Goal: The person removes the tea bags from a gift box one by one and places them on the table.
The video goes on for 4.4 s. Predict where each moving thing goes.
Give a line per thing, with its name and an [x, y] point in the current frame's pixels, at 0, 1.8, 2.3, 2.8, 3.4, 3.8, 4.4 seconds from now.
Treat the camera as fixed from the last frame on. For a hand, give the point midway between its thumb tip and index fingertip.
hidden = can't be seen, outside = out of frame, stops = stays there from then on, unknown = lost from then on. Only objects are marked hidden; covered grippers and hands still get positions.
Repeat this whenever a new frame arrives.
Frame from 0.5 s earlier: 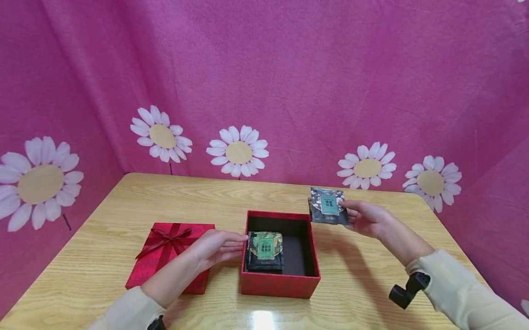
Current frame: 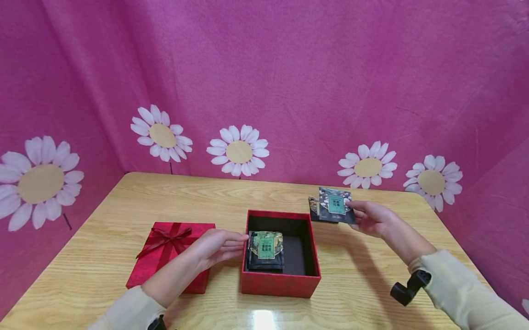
tea bag with teal label: hidden [353, 205] hidden hidden [355, 211] [356, 212] [356, 216]

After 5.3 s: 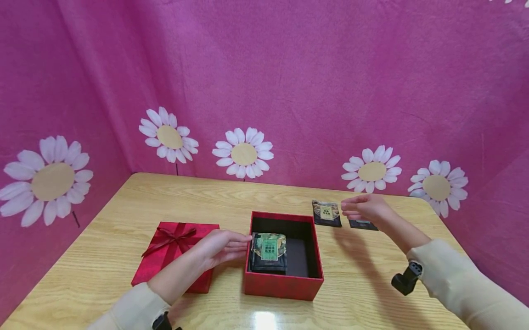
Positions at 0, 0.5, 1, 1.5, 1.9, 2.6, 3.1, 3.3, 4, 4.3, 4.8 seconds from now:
right hand: [341, 202] [330, 204] [320, 205] [310, 207] [298, 214] [284, 229] [282, 236] [279, 235] [276, 234] [269, 232] [266, 237]

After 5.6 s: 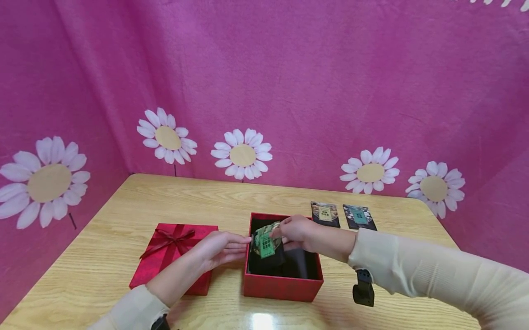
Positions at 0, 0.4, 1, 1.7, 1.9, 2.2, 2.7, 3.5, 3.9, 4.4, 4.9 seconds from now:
tea bag with green label: [266, 244] [274, 239] [288, 226] [311, 218] [318, 217] [329, 216] [336, 226] [334, 241] [333, 243] [334, 244] [336, 248]
right hand: [274, 232] [283, 223] [299, 211] [320, 207] [327, 207] [336, 206] [341, 216] [340, 229] [342, 237] [343, 239] [339, 227]

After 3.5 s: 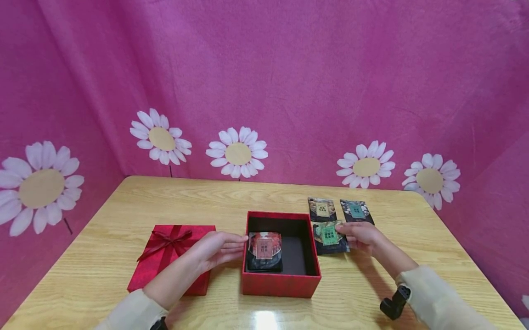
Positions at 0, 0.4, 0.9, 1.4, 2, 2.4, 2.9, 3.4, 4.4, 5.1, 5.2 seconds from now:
tea bag with pink label: [264, 250] [264, 250] [264, 250] [264, 250] [264, 250] [264, 250] [264, 250] [264, 250] [263, 246] [254, 243] [255, 243]
right hand: [338, 224] [339, 233] [341, 234] [336, 222] [313, 209] [296, 212] [278, 224] [275, 233] [275, 231] [255, 231] [255, 232]

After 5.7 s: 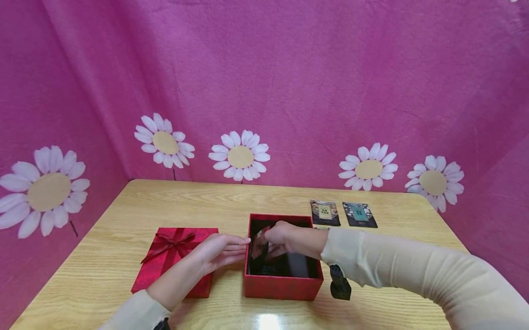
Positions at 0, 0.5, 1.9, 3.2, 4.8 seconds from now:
tea bag with pink label: [260, 246] [264, 244] [287, 223] [340, 220] [373, 244]
right hand: [263, 241] [267, 240] [294, 214] [342, 215] [377, 240]

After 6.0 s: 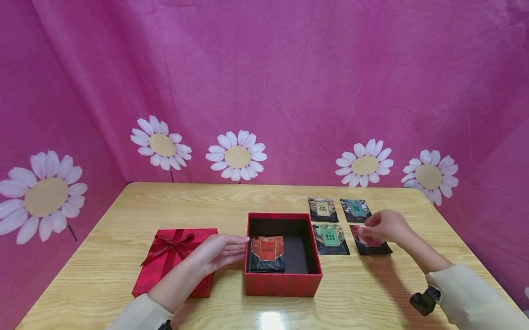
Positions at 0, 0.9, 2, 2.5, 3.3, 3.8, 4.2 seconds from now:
tea bag with orange-red label: [267, 253] [267, 253] [264, 252] [266, 252] [258, 243] [260, 238] [266, 239]
right hand: [364, 227] [311, 212] [266, 233] [276, 240] [265, 240] [263, 235] [273, 235]

